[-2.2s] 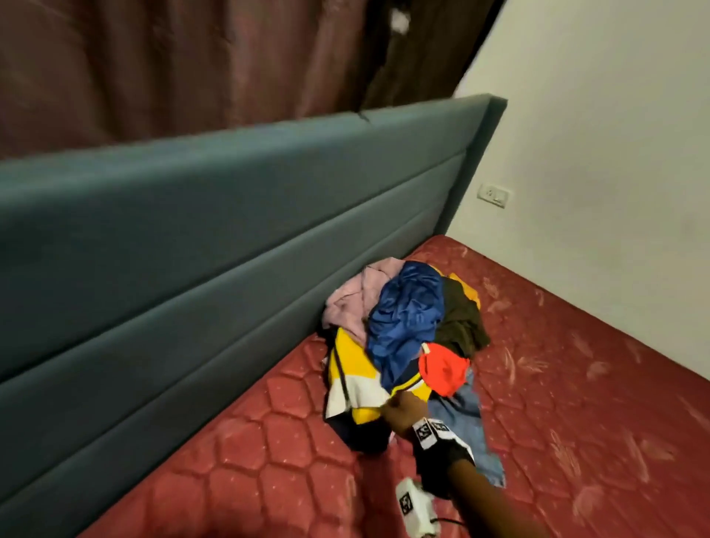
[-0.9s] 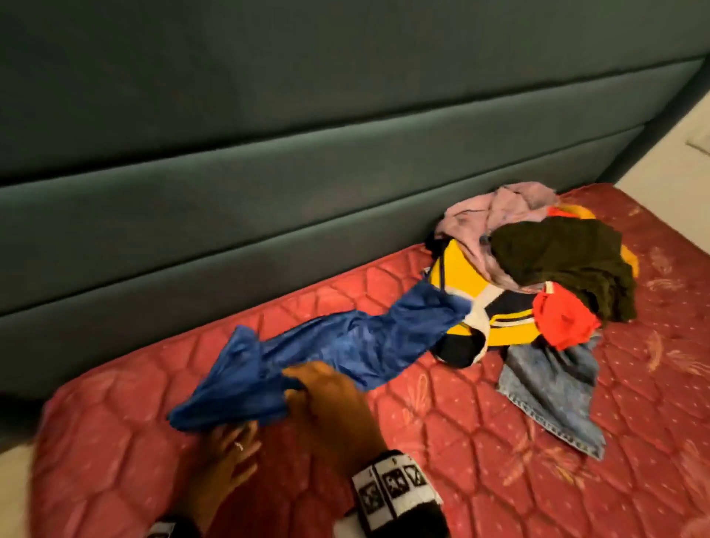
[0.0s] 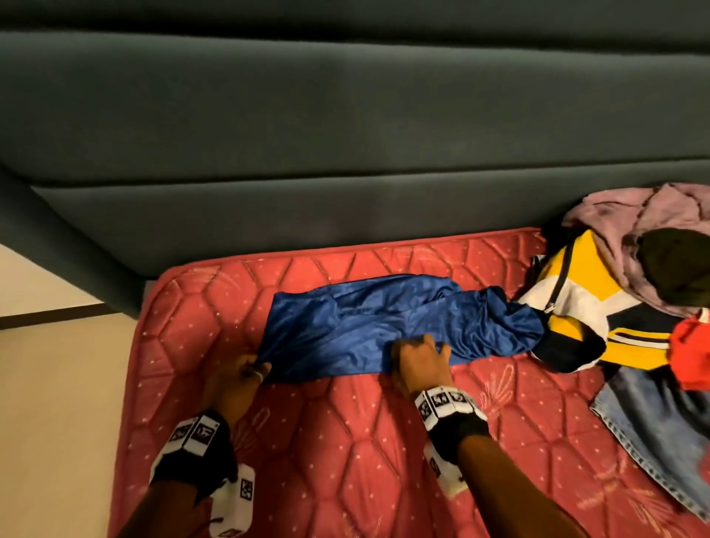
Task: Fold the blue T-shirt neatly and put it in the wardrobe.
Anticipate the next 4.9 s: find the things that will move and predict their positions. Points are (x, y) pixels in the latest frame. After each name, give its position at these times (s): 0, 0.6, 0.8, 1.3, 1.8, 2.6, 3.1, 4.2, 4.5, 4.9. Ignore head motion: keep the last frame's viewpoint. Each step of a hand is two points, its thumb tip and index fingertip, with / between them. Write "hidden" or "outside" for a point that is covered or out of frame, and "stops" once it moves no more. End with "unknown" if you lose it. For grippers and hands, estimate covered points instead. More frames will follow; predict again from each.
blue T-shirt: (388, 325) (395, 327) (397, 350) (391, 351) (387, 356) (380, 362) (363, 302) (334, 415) (329, 413) (335, 441)
left hand: (264, 370)/(258, 368) (295, 345)/(276, 344) (270, 391)/(269, 384) (307, 404)/(310, 382) (291, 435)/(291, 411) (230, 448)/(240, 429) (157, 304)/(150, 300) outside outside outside
right hand: (400, 365)/(398, 353) (403, 380)/(403, 370) (387, 452)/(389, 447) (426, 372)/(440, 349) (449, 388)/(451, 384) (504, 369)/(498, 377) (570, 280)/(564, 286) (524, 534)/(509, 514) (506, 512)/(509, 492) (343, 532)/(340, 525)

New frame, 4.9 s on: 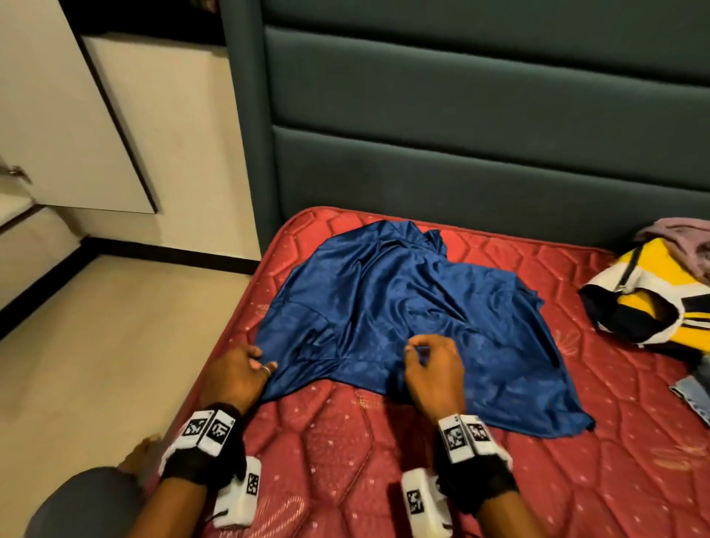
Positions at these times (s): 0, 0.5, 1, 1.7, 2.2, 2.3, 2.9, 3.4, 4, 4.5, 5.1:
blue T-shirt: (405, 322) (399, 323) (429, 323) (470, 325) (467, 321) (467, 321) (486, 320) (502, 339) (493, 17) (432, 333) (434, 337)
left hand: (275, 365)/(260, 357) (266, 364)/(268, 370) (300, 357)/(303, 344) (371, 351)/(377, 331) (382, 312)/(381, 314) (373, 300)/(375, 303) (370, 259)/(371, 258) (385, 265)/(393, 263) (392, 292)/(351, 257) (278, 296)/(260, 290) (308, 329)/(284, 355)
right hand: (407, 352)/(405, 350) (311, 352)/(313, 341) (391, 349)/(384, 340) (412, 363)/(412, 355) (405, 360)/(420, 346) (421, 364)/(431, 350) (422, 337)/(457, 360) (435, 95)/(441, 132) unknown

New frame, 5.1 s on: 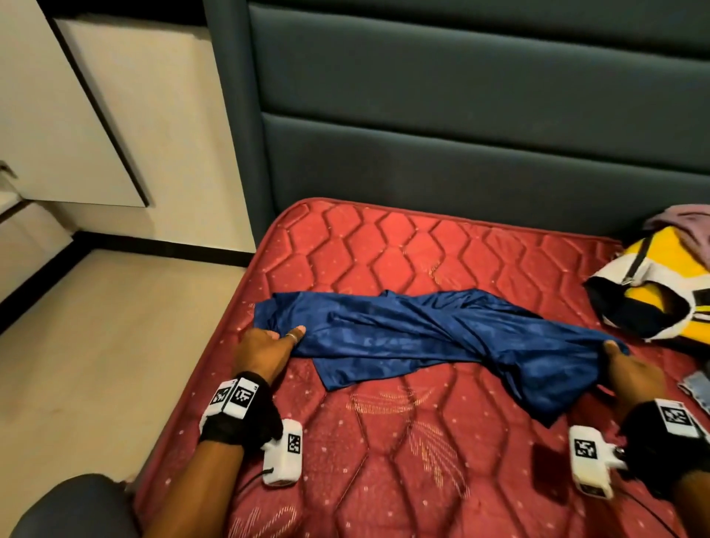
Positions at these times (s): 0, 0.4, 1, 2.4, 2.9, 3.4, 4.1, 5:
blue T-shirt: (433, 336) (437, 336) (438, 371) (535, 184) (463, 238) outside (423, 315) (405, 345)
left hand: (301, 330)/(276, 357) (261, 291)/(262, 292) (246, 308)/(248, 314) outside (255, 21)/(257, 21) outside (237, 339)/(241, 335) (473, 430)/(466, 412)
right hand: (609, 346)/(604, 353) (659, 313)/(659, 306) (676, 334)/(666, 349) unknown

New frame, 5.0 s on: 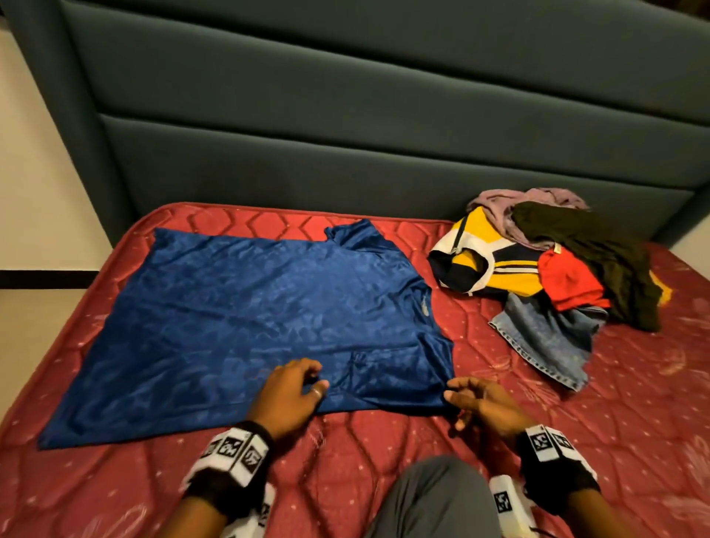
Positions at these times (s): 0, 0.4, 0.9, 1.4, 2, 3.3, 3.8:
blue T-shirt: (266, 327) (272, 331) (270, 333) (267, 332) (260, 335) (282, 332) (275, 336)
left hand: (325, 387)/(321, 374) (369, 376)/(348, 378) (354, 407)/(342, 403) (352, 388)/(334, 371) (351, 403)/(342, 398) (231, 404)/(219, 400) (71, 439)/(61, 453)
right hand: (446, 399)/(448, 389) (439, 390)/(443, 379) (448, 415)/(452, 407) (422, 373)/(429, 375) (400, 357)/(401, 356) (460, 398)/(457, 389) (453, 420)/(454, 415)

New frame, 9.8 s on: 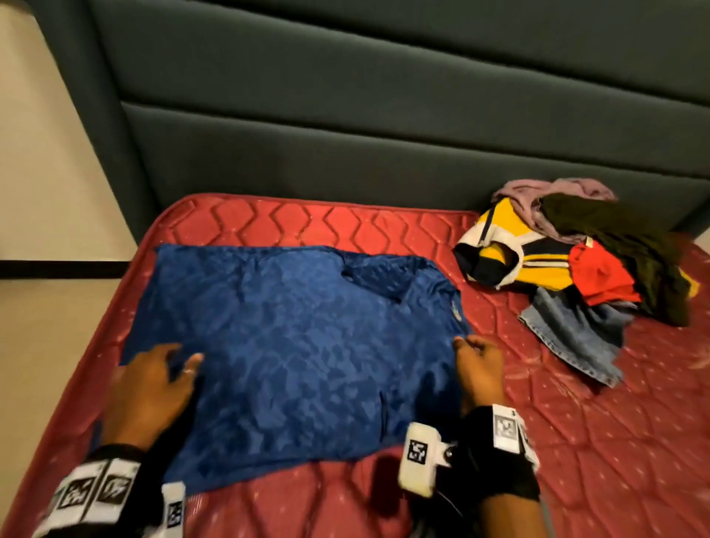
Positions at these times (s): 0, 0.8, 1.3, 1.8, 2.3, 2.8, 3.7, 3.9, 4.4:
blue T-shirt: (300, 355) (301, 347) (305, 345) (304, 346) (307, 326) (308, 326) (297, 321) (302, 320) (303, 318)
left hand: (200, 365)/(178, 359) (117, 467)/(102, 503) (103, 483)/(89, 476) (75, 488)/(101, 462) (115, 378)/(119, 377) (149, 347)/(135, 367) (156, 321)/(137, 325) (134, 341)/(107, 355) (139, 374)/(130, 375)

